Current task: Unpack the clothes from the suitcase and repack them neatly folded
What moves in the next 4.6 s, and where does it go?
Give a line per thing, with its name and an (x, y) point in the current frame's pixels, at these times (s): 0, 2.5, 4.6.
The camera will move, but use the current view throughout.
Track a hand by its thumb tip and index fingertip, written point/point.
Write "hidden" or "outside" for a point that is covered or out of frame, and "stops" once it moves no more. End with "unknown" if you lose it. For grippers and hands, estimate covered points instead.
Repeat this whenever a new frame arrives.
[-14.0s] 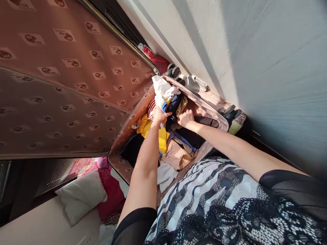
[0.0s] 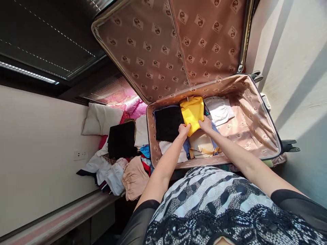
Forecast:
yellow garment: (193, 113) (183, 128) (190, 118)
left hand: (191, 125)/(188, 126) (189, 126)/(185, 115) (182, 122)/(170, 115)
right hand: (199, 121)/(200, 119) (203, 114)/(196, 108) (196, 116)/(204, 107)

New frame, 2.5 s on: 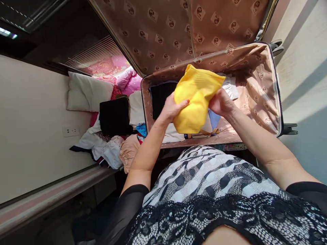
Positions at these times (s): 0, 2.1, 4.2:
yellow garment: (195, 97) (198, 98) (205, 95)
black folded garment: (161, 98) (167, 100) (91, 153)
left hand: (193, 103)/(187, 92) (181, 101)/(168, 93) (108, 152)/(105, 150)
right hand: (212, 89)/(202, 83) (197, 95)/(206, 86) (197, 93)/(208, 82)

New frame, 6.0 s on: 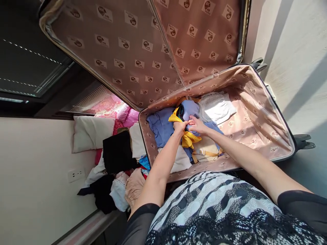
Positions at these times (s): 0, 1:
yellow garment: (184, 129) (163, 188)
light blue garment with white panel: (190, 110) (137, 174)
left hand: (188, 121)/(184, 119) (139, 184)/(140, 183)
right hand: (189, 129)/(186, 117) (167, 125)/(169, 120)

